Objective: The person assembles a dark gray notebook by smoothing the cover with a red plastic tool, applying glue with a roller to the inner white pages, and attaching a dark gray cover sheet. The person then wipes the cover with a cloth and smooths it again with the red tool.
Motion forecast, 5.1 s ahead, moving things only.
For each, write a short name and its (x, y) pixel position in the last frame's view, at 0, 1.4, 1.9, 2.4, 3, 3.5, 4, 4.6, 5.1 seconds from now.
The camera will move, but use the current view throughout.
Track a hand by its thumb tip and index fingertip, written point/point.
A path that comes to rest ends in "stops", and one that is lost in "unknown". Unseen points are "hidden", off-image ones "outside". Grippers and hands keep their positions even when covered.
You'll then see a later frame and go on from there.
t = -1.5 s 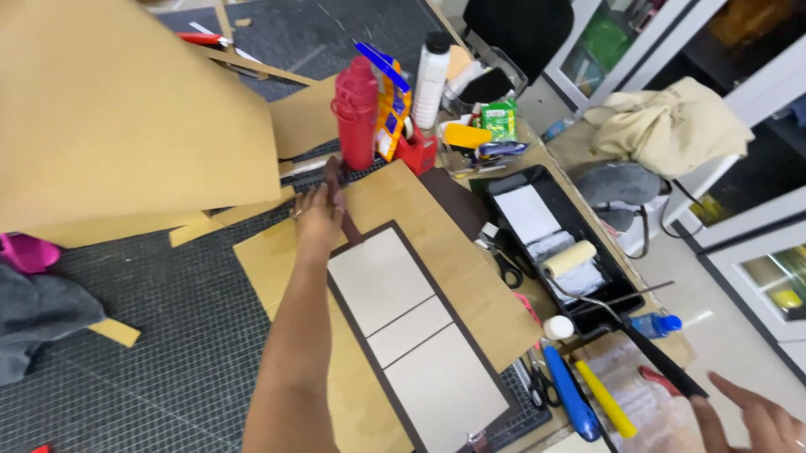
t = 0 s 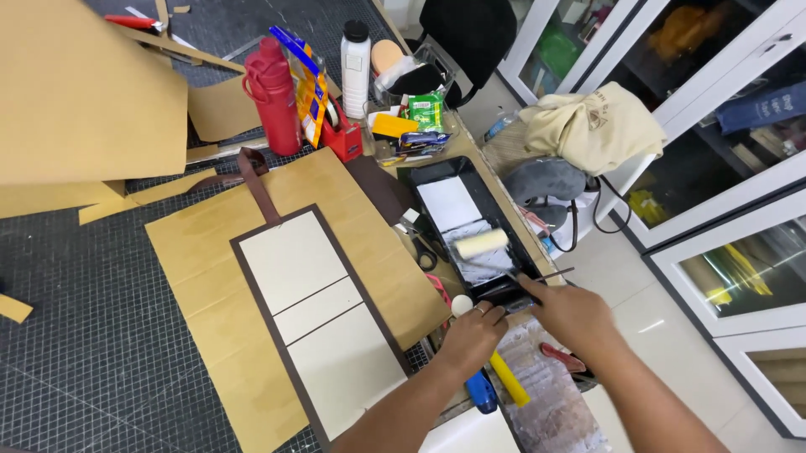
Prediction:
small glue roller with black handle: (481, 244) (471, 237) (491, 264) (486, 260) (443, 217) (326, 288) (326, 299) (317, 287) (308, 270)
left hand: (489, 328)/(497, 328) (486, 327)/(498, 329) (486, 327)/(499, 330) (486, 328)/(498, 332) (371, 383)/(387, 363) (335, 410)/(325, 356) stops
right hand: (532, 307)/(522, 280) (533, 298)/(512, 267) (557, 309)/(530, 280) (558, 302)/(531, 278) (500, 318)/(497, 278) (392, 371)/(381, 332) (384, 378)/(376, 340) (373, 362)/(366, 325) (358, 326)/(349, 295)

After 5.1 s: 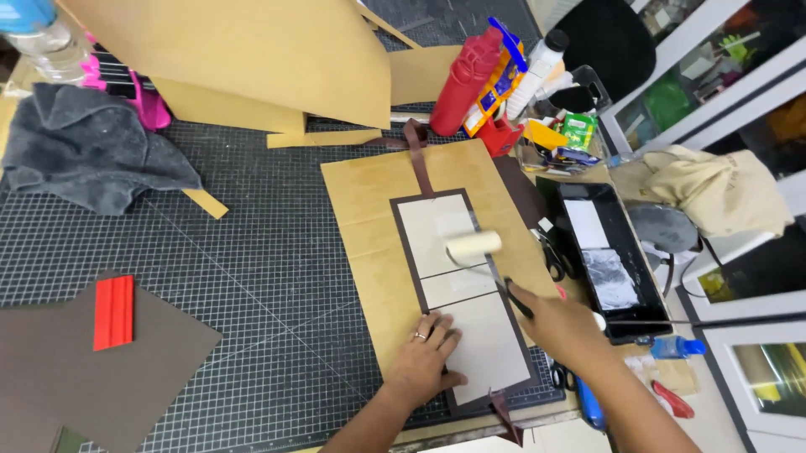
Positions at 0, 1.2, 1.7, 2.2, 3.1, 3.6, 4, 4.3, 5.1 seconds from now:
small glue roller with black handle: (474, 245) (461, 204) (455, 188) (462, 212) (485, 269) (474, 238) (476, 275) (458, 247) (457, 283)
right hand: (520, 310)/(508, 279) (512, 251)/(498, 228) (504, 243)/(489, 222) (516, 264)/(501, 238) (545, 341)/(528, 306) (526, 304)/(509, 272) (537, 357)/(519, 319) (506, 327)/(492, 288) (513, 364)/(494, 323)

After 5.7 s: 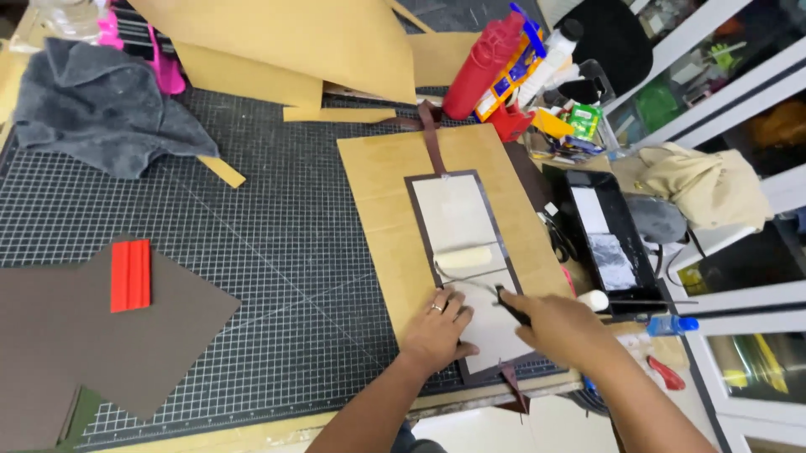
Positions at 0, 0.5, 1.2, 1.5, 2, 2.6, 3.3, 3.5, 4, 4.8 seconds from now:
small glue roller with black handle: (463, 259) (458, 262) (455, 259) (456, 263) (444, 228) (434, 199) (434, 204) (425, 176) (427, 191) (439, 220)
right hand: (521, 333)/(503, 300) (520, 326)/(502, 297) (521, 323)/(503, 296) (520, 321)/(498, 289) (497, 282)/(485, 256) (483, 253)/(469, 228) (484, 258)/(468, 233) (474, 237)/(459, 213) (477, 240)/(464, 216) (493, 277)/(476, 246)

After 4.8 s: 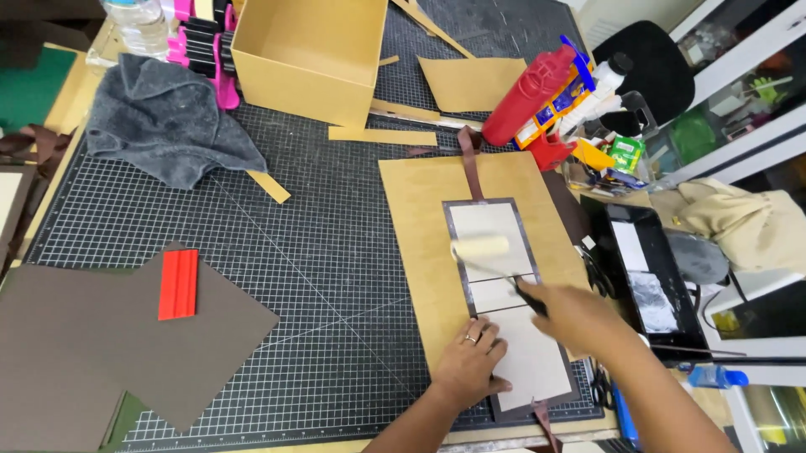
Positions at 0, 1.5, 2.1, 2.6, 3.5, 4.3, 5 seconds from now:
small glue roller with black handle: (481, 248) (490, 266) (476, 199) (475, 213) (515, 257) (495, 196) (498, 200)
right hand: (535, 312)/(518, 277) (543, 330)/(527, 301) (517, 260)/(503, 234) (521, 264)/(506, 237) (585, 327)/(566, 296) (542, 255)/(527, 227) (548, 262)/(531, 234)

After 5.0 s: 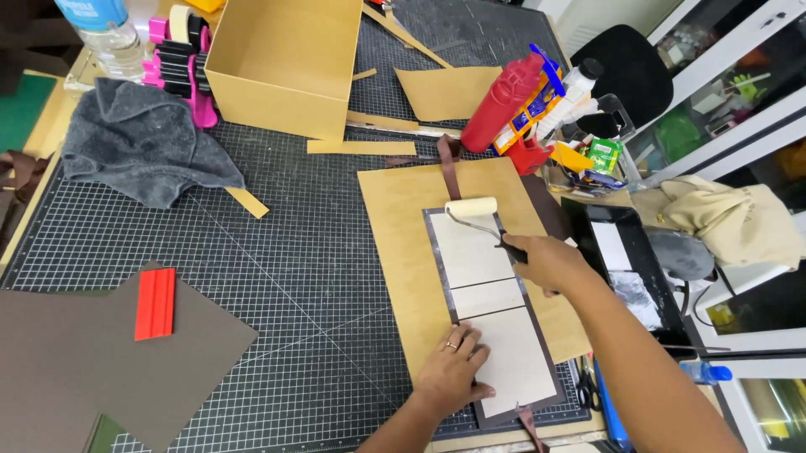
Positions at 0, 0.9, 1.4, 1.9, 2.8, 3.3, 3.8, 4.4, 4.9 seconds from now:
small glue roller with black handle: (472, 208) (503, 273) (506, 229) (499, 205) (525, 282) (519, 256) (518, 259) (476, 244) (463, 211)
right hand: (523, 267)/(507, 240) (563, 342)/(546, 308) (556, 290)/(543, 260) (550, 264)/(535, 237) (595, 359)/(571, 322) (575, 321)/(557, 288) (571, 336)/(556, 299) (523, 315)/(508, 285) (511, 274)/(495, 246)

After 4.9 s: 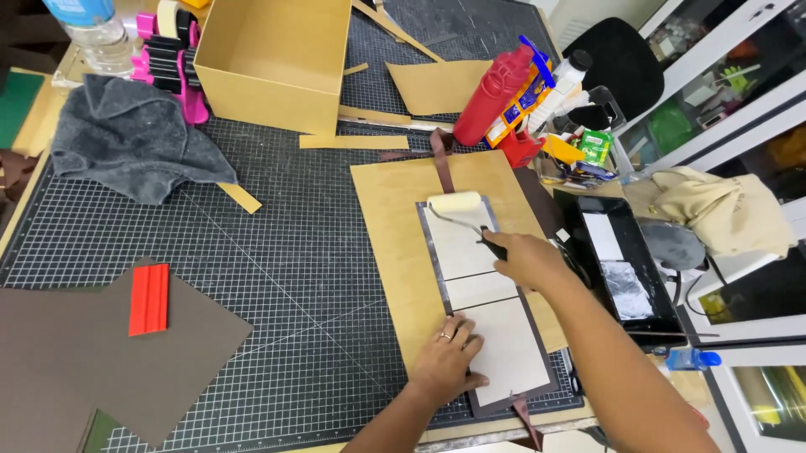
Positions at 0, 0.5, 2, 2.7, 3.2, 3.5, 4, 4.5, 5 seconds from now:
small glue roller with black handle: (455, 203) (454, 204) (460, 281) (430, 198) (435, 211) (441, 228) (476, 255) (464, 208) (490, 281)
right hand: (503, 263)/(488, 237) (504, 268)/(490, 239) (521, 353)/(503, 317) (478, 257)/(462, 233) (485, 258)/(467, 236) (495, 290)/(475, 264) (529, 317)/(516, 289) (511, 260)/(498, 234) (553, 348)/(532, 314)

